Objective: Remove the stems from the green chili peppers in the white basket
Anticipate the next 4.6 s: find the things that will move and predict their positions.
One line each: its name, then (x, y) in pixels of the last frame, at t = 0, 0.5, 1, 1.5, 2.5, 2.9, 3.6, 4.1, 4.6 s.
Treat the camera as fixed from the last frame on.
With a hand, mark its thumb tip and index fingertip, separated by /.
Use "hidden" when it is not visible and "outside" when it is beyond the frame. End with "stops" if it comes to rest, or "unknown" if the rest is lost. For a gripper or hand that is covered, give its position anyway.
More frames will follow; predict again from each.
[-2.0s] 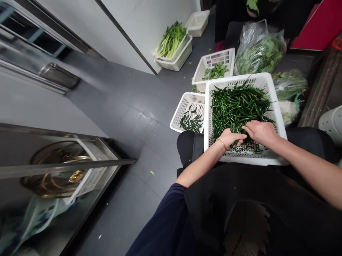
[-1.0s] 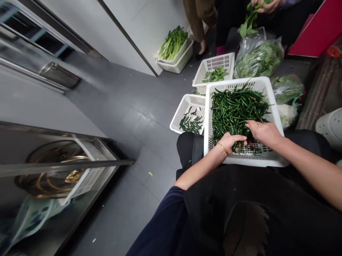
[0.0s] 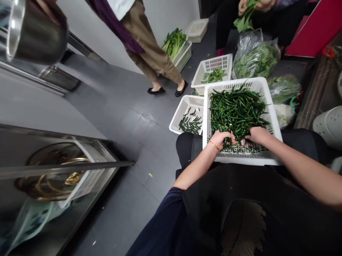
bunch of green chili peppers: (227, 142) (232, 144) (230, 143) (230, 144) (232, 147) (229, 145) hidden hidden hidden
left hand: (235, 137)/(234, 137) (243, 136)/(239, 135) (238, 132)/(235, 133) (236, 135)/(235, 138) (241, 141)/(236, 138) (238, 138)/(237, 137) (217, 123)/(216, 122) (247, 147)/(244, 147) (248, 151)/(241, 155)

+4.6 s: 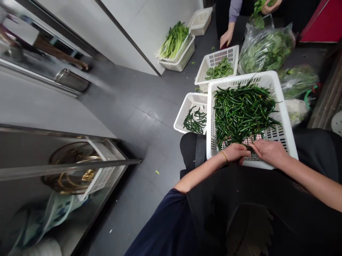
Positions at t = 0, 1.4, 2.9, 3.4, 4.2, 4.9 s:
bunch of green chili peppers: hidden (242, 145) (237, 146) (235, 140) (232, 144) (226, 144)
left hand: (255, 155)/(246, 158) (250, 149)/(244, 154) (241, 135)/(238, 142) (245, 140)/(241, 139) (241, 144)/(238, 146) (229, 140)/(230, 146)
right hand: (251, 146)/(254, 148) (252, 138)/(249, 140) (246, 156)/(249, 156) (251, 132)/(252, 134) (239, 136)/(243, 141) (253, 131)/(257, 140)

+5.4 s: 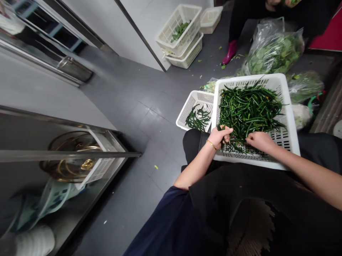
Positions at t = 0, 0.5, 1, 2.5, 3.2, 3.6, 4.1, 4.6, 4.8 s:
bunch of green chili peppers: (224, 135) (226, 131) (229, 132) (233, 145) (234, 142) (233, 145) (234, 141) (229, 142) (229, 140)
left hand: (235, 130)/(229, 133) (236, 126)/(231, 130) (240, 132)/(237, 129) (242, 146)/(236, 145) (240, 132)/(238, 137) (242, 137)/(236, 141) (237, 129)/(235, 135) (235, 132)/(232, 135) (234, 132)/(232, 134)
right hand: (246, 139)/(250, 143) (242, 143)/(243, 145) (241, 131)/(244, 135) (239, 144)/(241, 151) (243, 143)/(246, 149) (242, 153)/(246, 156) (243, 141)/(245, 146) (247, 149)/(246, 146) (248, 122)/(250, 119)

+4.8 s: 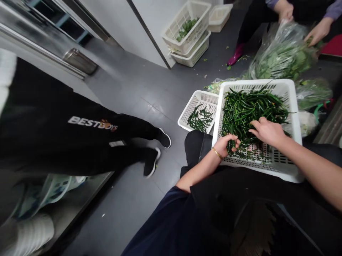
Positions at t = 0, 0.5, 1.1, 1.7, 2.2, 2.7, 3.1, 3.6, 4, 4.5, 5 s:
bunch of green chili peppers: (231, 146) (226, 142) (221, 139) (242, 147) (248, 155) (243, 146) (252, 149) (235, 146) (241, 153) (236, 150) (233, 148)
left hand: (237, 139)/(235, 140) (235, 138)/(233, 136) (229, 131)/(226, 132) (256, 139)/(252, 139) (264, 149)/(259, 149) (256, 141)/(253, 136) (262, 156)/(264, 149) (241, 136)/(240, 137) (250, 147)/(248, 145) (242, 143)/(243, 143) (238, 140)/(238, 141)
right hand: (251, 129)/(254, 125) (253, 126)/(256, 126) (255, 131)/(256, 131) (254, 129)/(253, 132) (265, 132)/(262, 124) (254, 146)/(260, 148) (253, 153)/(255, 161) (257, 139)/(261, 144) (251, 159)/(252, 164) (254, 138)/(257, 139) (255, 141)/(257, 141)

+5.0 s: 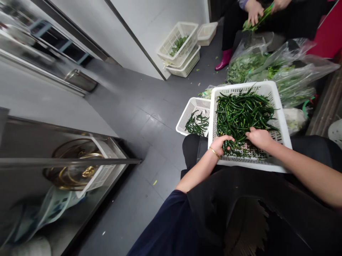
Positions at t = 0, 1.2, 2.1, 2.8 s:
green chili pepper: hidden hidden (238, 150) (222, 138)
left hand: (232, 138)/(232, 138) (204, 117)/(206, 118) (242, 151)/(240, 157) (224, 136)/(227, 134)
right hand: (249, 137)/(251, 137) (236, 151)/(238, 152) (238, 142)/(244, 145) (239, 126)/(241, 128)

